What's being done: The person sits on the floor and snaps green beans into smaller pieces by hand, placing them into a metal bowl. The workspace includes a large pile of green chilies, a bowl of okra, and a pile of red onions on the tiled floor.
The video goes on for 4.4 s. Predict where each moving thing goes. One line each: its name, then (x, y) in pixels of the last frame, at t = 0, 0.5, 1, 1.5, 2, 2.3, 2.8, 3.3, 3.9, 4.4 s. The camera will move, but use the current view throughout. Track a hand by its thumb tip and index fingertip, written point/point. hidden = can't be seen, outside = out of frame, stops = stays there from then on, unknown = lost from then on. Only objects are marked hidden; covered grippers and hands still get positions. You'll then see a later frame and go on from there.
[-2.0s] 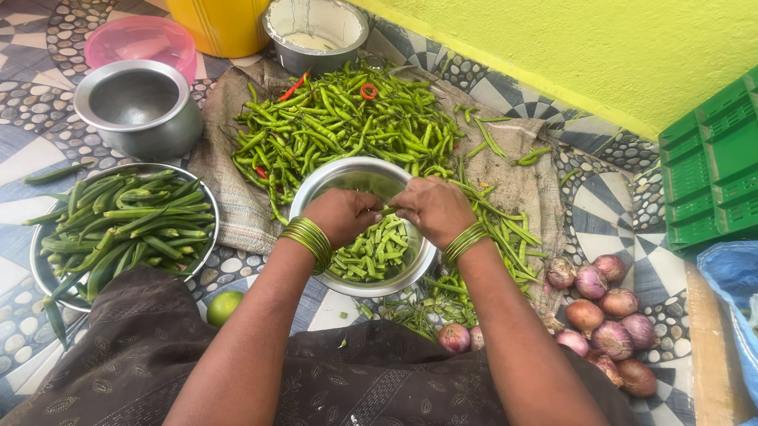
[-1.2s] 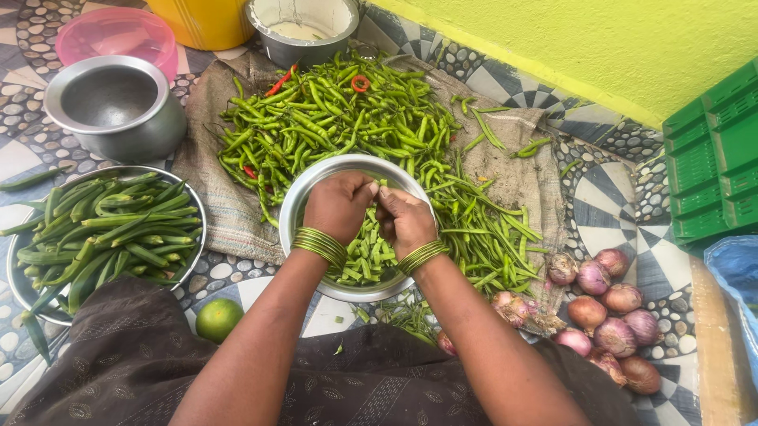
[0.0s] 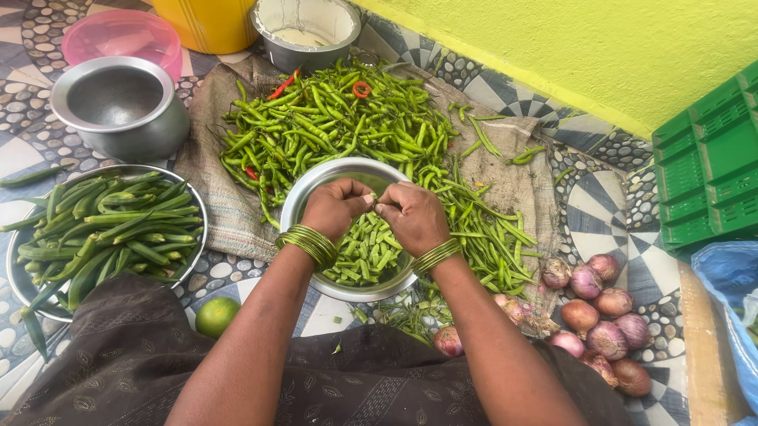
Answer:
green bean: (372, 201) (338, 201) (394, 218) (395, 196) (323, 172) (329, 176) (333, 171) (371, 205) (378, 209) (378, 204)
left hand: (371, 200)/(372, 198) (329, 169)/(326, 167) (387, 216)/(392, 199) (388, 195)/(388, 191) (327, 163)/(332, 155) (333, 173)/(340, 165) (339, 178)/(344, 170) (360, 218)/(365, 210) (376, 208)/(371, 204) (361, 186)/(363, 189)
right hand: (378, 207)/(386, 207) (398, 284)/(402, 282) (394, 229)/(401, 226) (401, 206)/(405, 206) (409, 280)/(407, 276) (395, 269)/(394, 268) (394, 241)/(395, 244) (388, 231)/(384, 205) (381, 213)/(382, 212) (386, 207)/(378, 211)

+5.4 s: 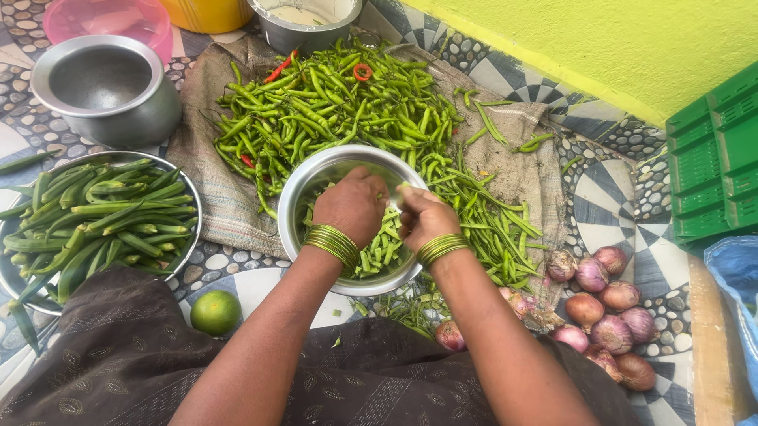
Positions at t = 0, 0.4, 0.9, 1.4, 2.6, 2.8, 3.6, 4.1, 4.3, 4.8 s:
green bean: (393, 193) (384, 193) (371, 193) (382, 211) (383, 214) (381, 207) (334, 177) (382, 195) (386, 208) (392, 199)
left hand: (385, 201)/(383, 199) (399, 249)/(409, 249) (372, 172)/(369, 163) (376, 202)/(376, 197) (375, 220)/(376, 213) (375, 216)/(377, 210) (332, 165)/(336, 162) (387, 187)/(377, 184) (381, 215)/(382, 209) (387, 198)/(385, 193)
right hand: (408, 190)/(404, 190) (407, 209)/(406, 198) (375, 206)/(371, 210) (393, 215)/(390, 212) (388, 226)/(389, 217) (383, 221)/(389, 216) (439, 230)/(452, 239) (388, 210)/(396, 212) (394, 216)/(399, 214) (395, 200)/(401, 196)

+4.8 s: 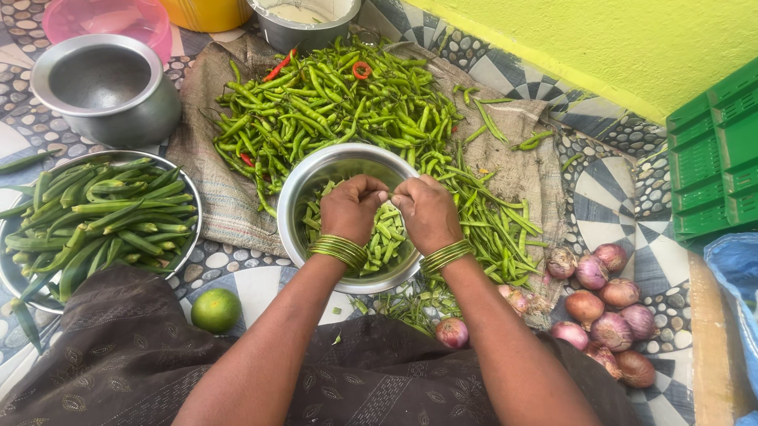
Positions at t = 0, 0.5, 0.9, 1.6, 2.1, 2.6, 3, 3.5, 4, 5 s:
green bean: (390, 196) (393, 188) (375, 187) (378, 193) (339, 178) hidden hidden hidden hidden hidden
green bean: hidden hidden hidden hidden hidden (488, 201) (497, 175) (394, 195) (404, 189) (385, 185)
left hand: (384, 196)/(382, 191) (385, 193)/(386, 189) (370, 190)/(375, 180) (375, 192)/(377, 191) (337, 178)/(333, 178) (339, 195)/(335, 192) (353, 191)/(347, 186) (386, 206)/(387, 189) (396, 196)/(398, 185) (376, 200)/(381, 187)
right hand: (392, 198)/(398, 194) (405, 188)/(402, 190) (403, 203)/(405, 190) (379, 199)/(391, 198) (443, 235)/(436, 234) (485, 208)/(485, 196) (503, 196)/(511, 201) (406, 205)/(406, 195) (414, 189)/(417, 195) (431, 269)/(429, 270)

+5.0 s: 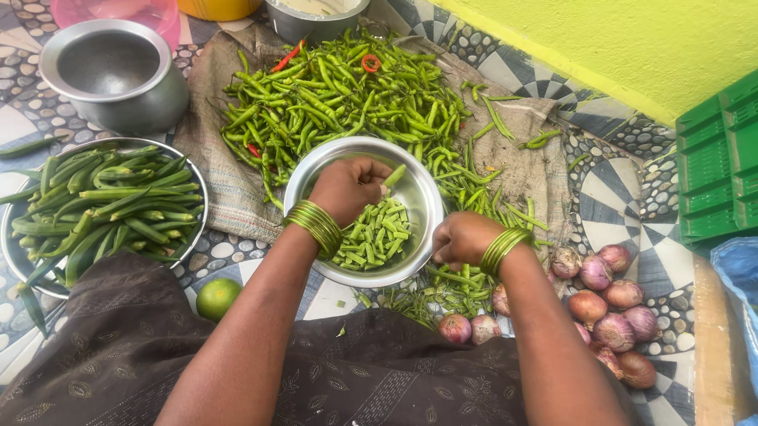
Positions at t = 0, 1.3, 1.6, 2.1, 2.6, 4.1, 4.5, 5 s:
green bean: (393, 178) (407, 184) (398, 191) (399, 193) (362, 169) (382, 172) (366, 159) (395, 199)
left hand: (384, 193)/(389, 179) (402, 189)/(397, 186) (397, 193)/(395, 192) (395, 197)/(395, 191) (343, 146)/(340, 142) (378, 172)/(379, 173) (367, 172)/(374, 158) (384, 209)/(386, 194)
right hand: (437, 264)/(435, 264) (415, 188)/(414, 186) (483, 163)/(477, 157) (409, 195)/(410, 194) (390, 274)/(382, 268) (398, 192)/(400, 192) (455, 264)/(455, 259) (406, 214)/(405, 204)

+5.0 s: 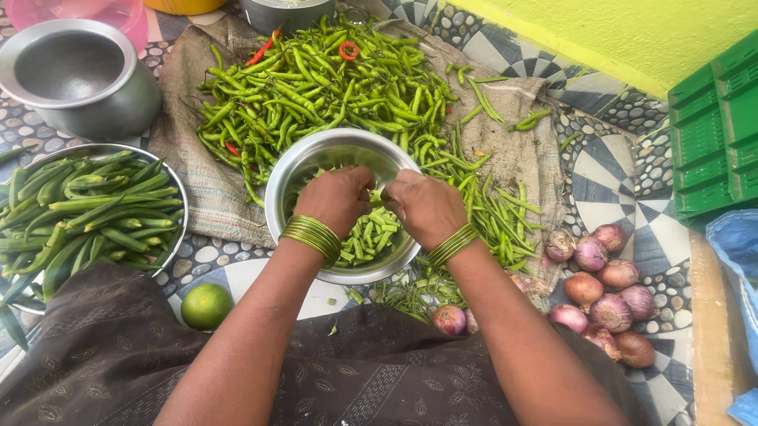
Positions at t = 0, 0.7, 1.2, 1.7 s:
green bean: (378, 192) (387, 176) (384, 168) (346, 159)
left hand: (367, 203)/(368, 187) (385, 181)/(379, 178) (378, 170)/(381, 170) (349, 159)/(349, 157)
right hand: (390, 207)/(389, 196) (390, 179)/(390, 182) (397, 173)/(392, 173) (444, 161)/(442, 161)

